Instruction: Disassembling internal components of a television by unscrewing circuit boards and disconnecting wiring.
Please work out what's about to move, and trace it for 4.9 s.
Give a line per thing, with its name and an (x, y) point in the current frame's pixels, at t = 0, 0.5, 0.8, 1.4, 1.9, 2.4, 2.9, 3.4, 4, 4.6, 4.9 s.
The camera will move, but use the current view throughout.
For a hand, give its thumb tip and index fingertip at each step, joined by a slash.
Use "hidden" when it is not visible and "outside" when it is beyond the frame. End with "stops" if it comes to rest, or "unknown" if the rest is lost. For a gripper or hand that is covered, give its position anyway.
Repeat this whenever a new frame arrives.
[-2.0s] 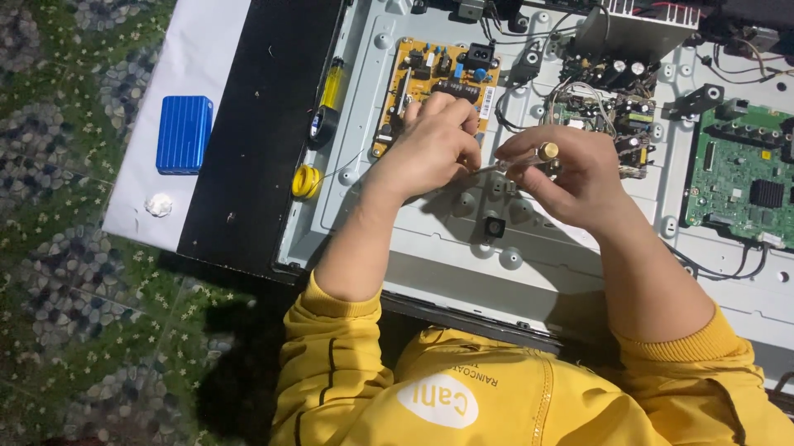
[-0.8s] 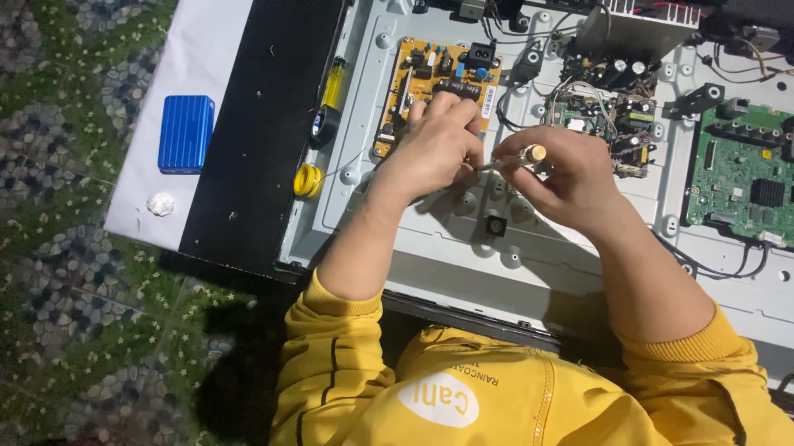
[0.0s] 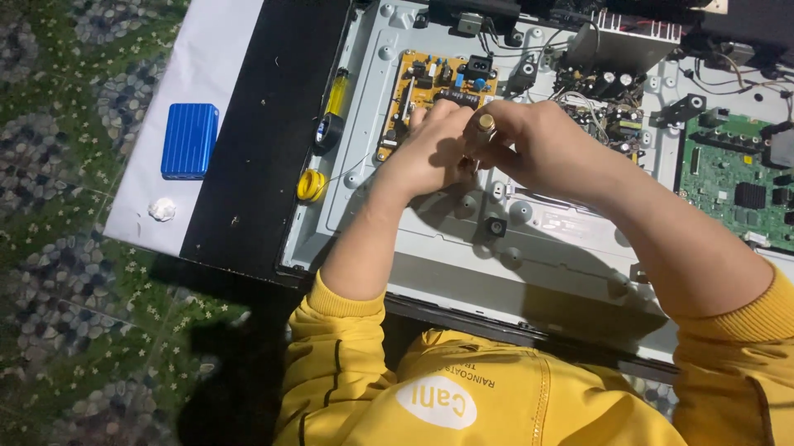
clear-handled screwdriver with gold cap: (480, 140) (488, 145) (490, 155) (503, 154) (496, 154) hidden hidden hidden (535, 164) (575, 198) (603, 210)
left hand: (474, 176)/(468, 151) (478, 179)/(468, 167) (478, 178)/(472, 154) (470, 169)/(470, 163) (463, 168)/(473, 156) (481, 174)/(462, 174) (469, 163)/(475, 145) (459, 148)/(478, 149) (458, 183)/(469, 180) (469, 184)/(477, 194) (470, 194)/(479, 201)
right hand: (483, 150)/(479, 138) (485, 157)/(483, 144) (486, 166)/(487, 153) (508, 163)/(507, 165) (505, 155)/(506, 157) (531, 167)/(526, 179) (520, 162)/(521, 180) (505, 170)/(515, 179) (538, 175)/(542, 158) (585, 214)/(580, 194) (610, 224)/(605, 205)

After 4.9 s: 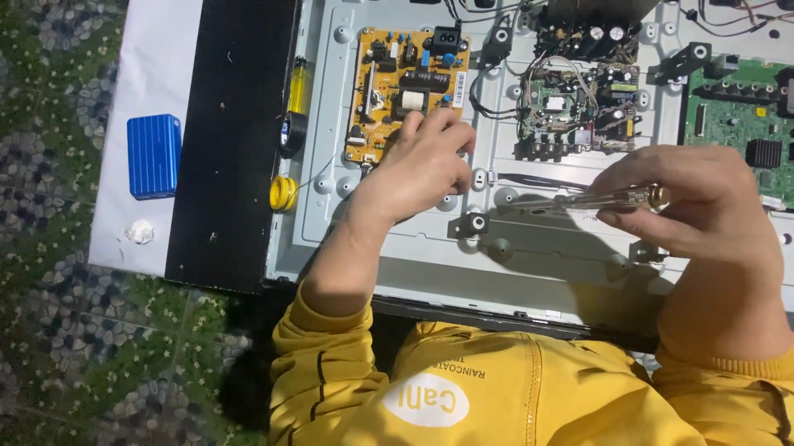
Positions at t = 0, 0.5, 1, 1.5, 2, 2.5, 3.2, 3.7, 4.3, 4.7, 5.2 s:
clear-handled screwdriver with gold cap: (595, 201) (589, 194) (587, 195) (600, 193) (586, 194) (574, 176) (509, 161) (520, 166) stops
left hand: (453, 187)/(463, 193) (451, 181)/(451, 182) (442, 180)/(443, 183) (464, 181)/(462, 177) (453, 169)/(446, 168) (458, 178)/(451, 169) (448, 172)/(450, 162) (456, 163)/(444, 174) (451, 163)/(439, 181) (448, 162)/(440, 176) (439, 162)/(432, 173)
right hand: (604, 217)/(598, 195) (603, 210)/(608, 186) (596, 210)/(600, 189) (610, 208)/(615, 182) (597, 208)/(600, 182) (570, 189)/(565, 167) (515, 175)/(515, 154) (537, 179)/(526, 159) (537, 183)/(529, 155) stops

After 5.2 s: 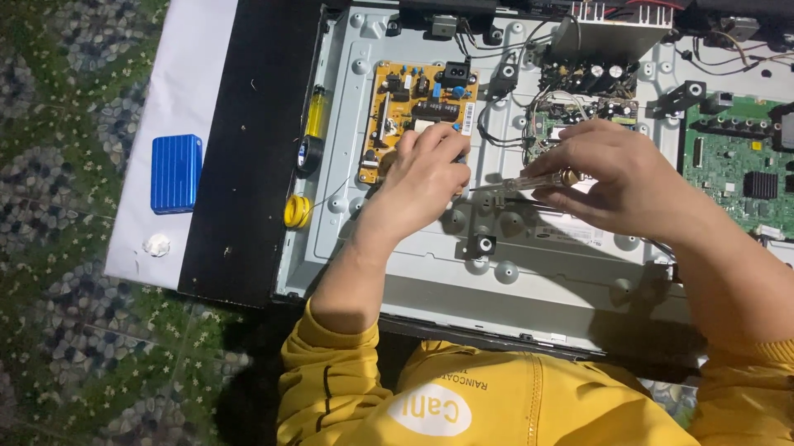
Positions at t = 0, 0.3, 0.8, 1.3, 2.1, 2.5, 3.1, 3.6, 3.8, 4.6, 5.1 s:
clear-handled screwdriver with gold cap: (525, 183) (527, 184) (528, 185) (511, 188) (502, 192) (504, 188) (509, 202) (509, 203) (509, 203) (503, 206) (499, 205)
left hand: (445, 182)/(438, 193) (450, 181)/(447, 196) (448, 189)/(443, 195) (457, 181)/(456, 188) (460, 178)/(456, 188) (461, 181)/(457, 189) (464, 185)/(458, 188) (462, 186)/(456, 189) (458, 194)/(457, 192) stops
right hand: (543, 202)/(533, 177) (547, 200)/(536, 178) (546, 201)/(535, 180) (530, 200)/(523, 182) (511, 205)/(514, 187) (515, 202)/(517, 181) (511, 217)/(520, 196) (510, 223)/(519, 198) (513, 224)/(519, 198) (507, 222)/(514, 204) (503, 218)/(511, 203)

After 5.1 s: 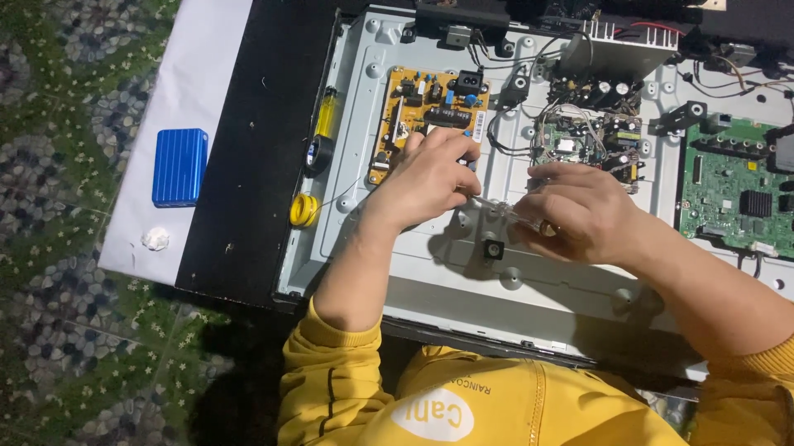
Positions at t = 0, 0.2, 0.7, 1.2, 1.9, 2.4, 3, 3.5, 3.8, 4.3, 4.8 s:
clear-handled screwdriver with gold cap: (509, 213) (508, 212) (512, 211) (512, 200) (507, 197) (487, 176) (477, 165) (489, 157) (492, 162) (501, 170) (505, 167)
left hand: (465, 202)/(471, 201) (461, 200)/(467, 194) (461, 201)/(464, 194) (463, 202)/(465, 195) (470, 201)/(470, 195) (473, 199)/(472, 173) (488, 197)/(466, 185) (485, 189)/(476, 187) (494, 184)/(480, 179) (506, 194)/(503, 160) (508, 188)/(508, 165)
right hand: (511, 226)/(520, 212) (512, 224)/(522, 209) (514, 225)/(522, 206) (512, 209)/(522, 195) (501, 204)/(509, 191) (485, 186)/(485, 183) (470, 182)/(489, 171) (482, 168)/(479, 135) (474, 180)/(492, 144) (481, 183)/(497, 159) (493, 178)/(498, 151)

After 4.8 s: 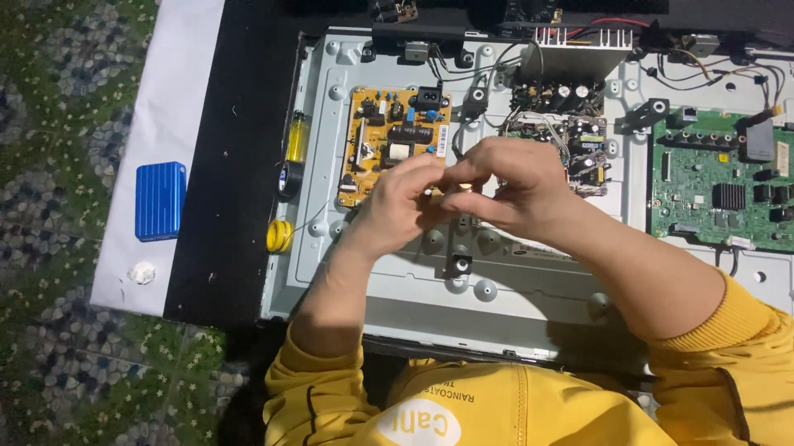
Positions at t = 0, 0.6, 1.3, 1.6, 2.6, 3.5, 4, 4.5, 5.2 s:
clear-handled screwdriver with gold cap: (454, 190) (449, 190) (452, 189) (444, 191) (452, 187) (437, 184) (437, 179) (450, 181) (535, 82)
left hand: (466, 206)/(465, 182) (451, 209)/(459, 176) (470, 213)/(469, 193) (460, 213)/(464, 187) (466, 210)/(470, 166) (460, 205)/(458, 159) (453, 196)/(452, 159) (442, 204)/(442, 149) (380, 111)/(379, 99)
right hand: (444, 201)/(446, 174) (439, 205)/(429, 167) (436, 201)/(441, 173) (444, 186)/(432, 169) (437, 203)/(446, 173) (437, 190)/(433, 166) (438, 182)/(434, 161) (443, 189)/(434, 167) (573, 58)/(568, 50)

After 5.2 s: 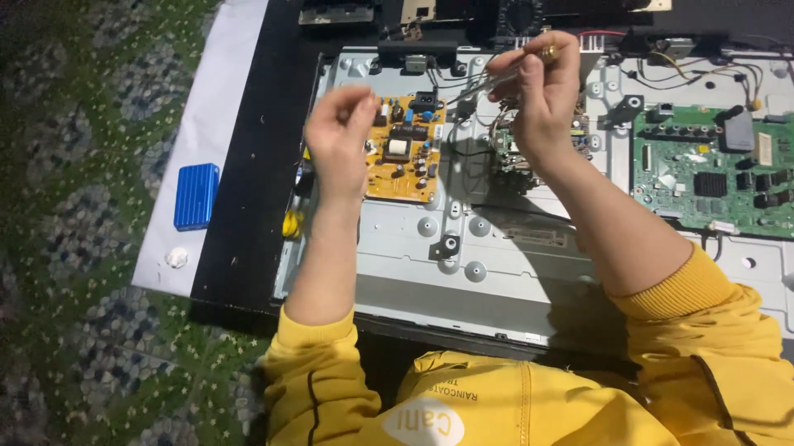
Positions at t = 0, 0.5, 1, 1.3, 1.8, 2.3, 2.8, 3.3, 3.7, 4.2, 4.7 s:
clear-handled screwdriver with gold cap: (504, 76) (474, 74) (411, 55) (413, 62) (412, 62) (414, 58) (415, 62) (415, 70) (418, 66) (409, 69) (411, 75)
left hand: (372, 101)/(370, 91) (411, 73)/(425, 50) (381, 70)/(391, 53) (377, 71)/(388, 57) (384, 74)/(394, 61) (411, 85)/(414, 56) (418, 75)/(414, 68) (423, 75)/(412, 65) (421, 69)/(410, 67) (419, 68)/(414, 70) (426, 76)/(409, 58)
right hand: (532, 53)/(530, 47) (475, 80)/(470, 66) (403, 55)/(406, 47) (406, 62)/(405, 54) (409, 71)/(404, 58) (401, 72)/(427, 58) (394, 59)/(422, 41) (394, 47)/(431, 42) (406, 43)/(434, 35) (395, 47)/(429, 37) (398, 51)/(428, 41)

